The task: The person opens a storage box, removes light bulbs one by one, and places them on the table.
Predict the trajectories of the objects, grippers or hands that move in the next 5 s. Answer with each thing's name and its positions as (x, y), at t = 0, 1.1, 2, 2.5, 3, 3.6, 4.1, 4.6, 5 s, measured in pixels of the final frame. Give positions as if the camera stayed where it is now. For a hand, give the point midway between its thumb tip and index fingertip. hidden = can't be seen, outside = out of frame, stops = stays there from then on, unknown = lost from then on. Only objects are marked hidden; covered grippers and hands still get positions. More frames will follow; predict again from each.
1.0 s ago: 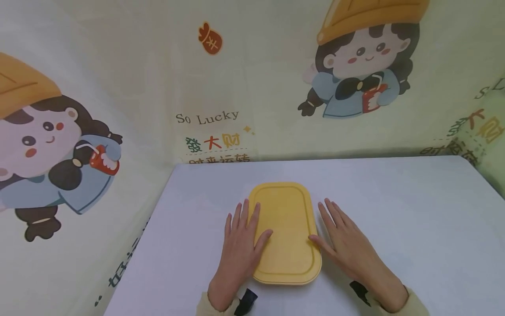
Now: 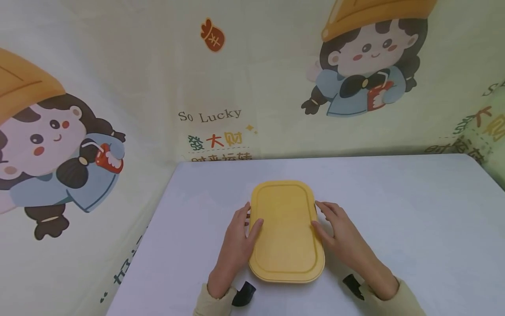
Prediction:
yellow plastic box lid: (286, 230) (285, 231) (285, 231) (285, 229) (279, 229) (267, 227) (256, 226) (246, 224) (241, 223)
left hand: (256, 213) (254, 217) (253, 218) (252, 216) (246, 215) (235, 215) (224, 214) (215, 214) (211, 214)
right hand: (315, 214) (316, 215) (317, 218) (318, 217) (313, 216) (299, 216) (287, 217) (277, 217) (270, 216)

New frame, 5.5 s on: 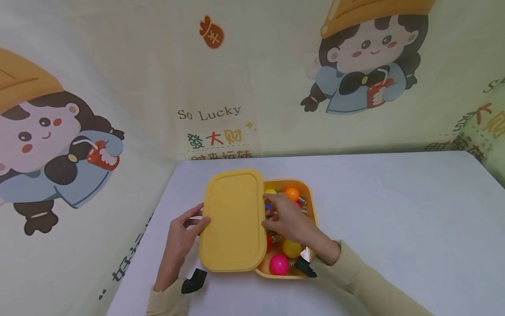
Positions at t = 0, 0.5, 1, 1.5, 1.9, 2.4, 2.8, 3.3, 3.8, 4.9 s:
yellow plastic box lid: (233, 219) (227, 220) (222, 222) (218, 222) (216, 221) (212, 222) (210, 224) stops
left hand: (205, 212) (200, 214) (197, 217) (194, 219) (192, 220) (187, 223) (185, 224) (183, 224) (182, 223) (202, 210)
right hand: (261, 211) (252, 211) (246, 213) (239, 212) (235, 213) (230, 219) (230, 223) (230, 226) (229, 222) (238, 214)

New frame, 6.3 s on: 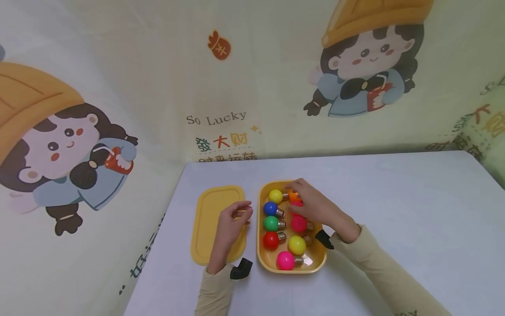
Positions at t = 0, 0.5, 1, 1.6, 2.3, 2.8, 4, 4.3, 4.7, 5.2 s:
pink light bulb: (297, 205) (297, 205) (297, 205) (296, 208) (297, 210) (296, 211) (302, 202) (308, 197) (315, 195) (322, 190)
right hand: (287, 201) (295, 204) (297, 208) (295, 210) (294, 215) (294, 217) (300, 210) (306, 206) (315, 201) (322, 197)

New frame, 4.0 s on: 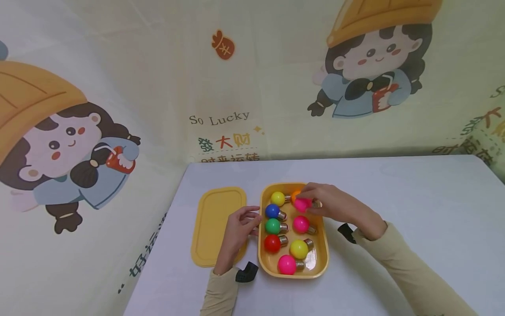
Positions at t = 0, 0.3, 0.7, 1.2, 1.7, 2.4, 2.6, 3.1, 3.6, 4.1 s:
pink light bulb: (304, 204) (310, 199) (317, 197) (325, 192) (330, 194) (333, 195) stops
right hand: (302, 212) (308, 208) (317, 203) (325, 200) (330, 199) stops

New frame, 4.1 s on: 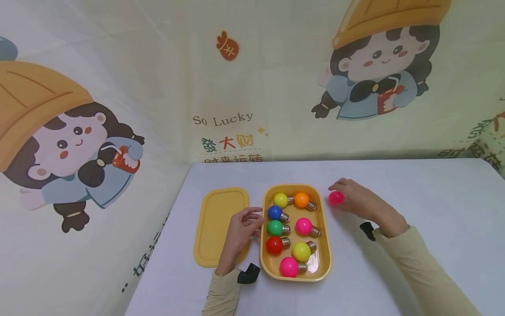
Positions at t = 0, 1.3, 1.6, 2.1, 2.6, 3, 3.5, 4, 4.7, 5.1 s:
pink light bulb: (304, 226) (304, 226) (304, 226) (304, 226) (302, 227) (301, 226) (303, 219) (313, 212) (330, 210) (336, 210)
right hand: (334, 202) (311, 221) (308, 227) (304, 233) (301, 236) (300, 237) (304, 232) (314, 223) (330, 219) (336, 218)

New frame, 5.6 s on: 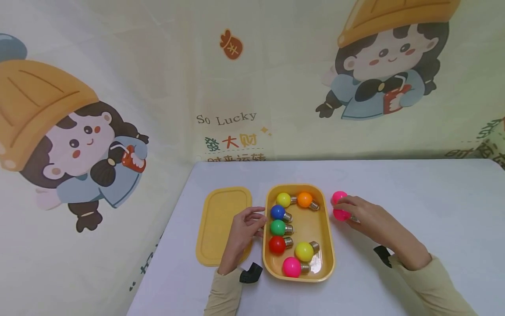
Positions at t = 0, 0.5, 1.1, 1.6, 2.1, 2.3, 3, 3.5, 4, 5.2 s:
yellow light bulb: (305, 252) (305, 252) (305, 252) (305, 252) (305, 252) (305, 252) (305, 252) (305, 252) (304, 250) (308, 234)
right hand: (343, 220) (343, 223) (344, 221) (344, 218) (335, 218) (330, 221) (314, 238) (307, 248) (303, 258) (310, 245)

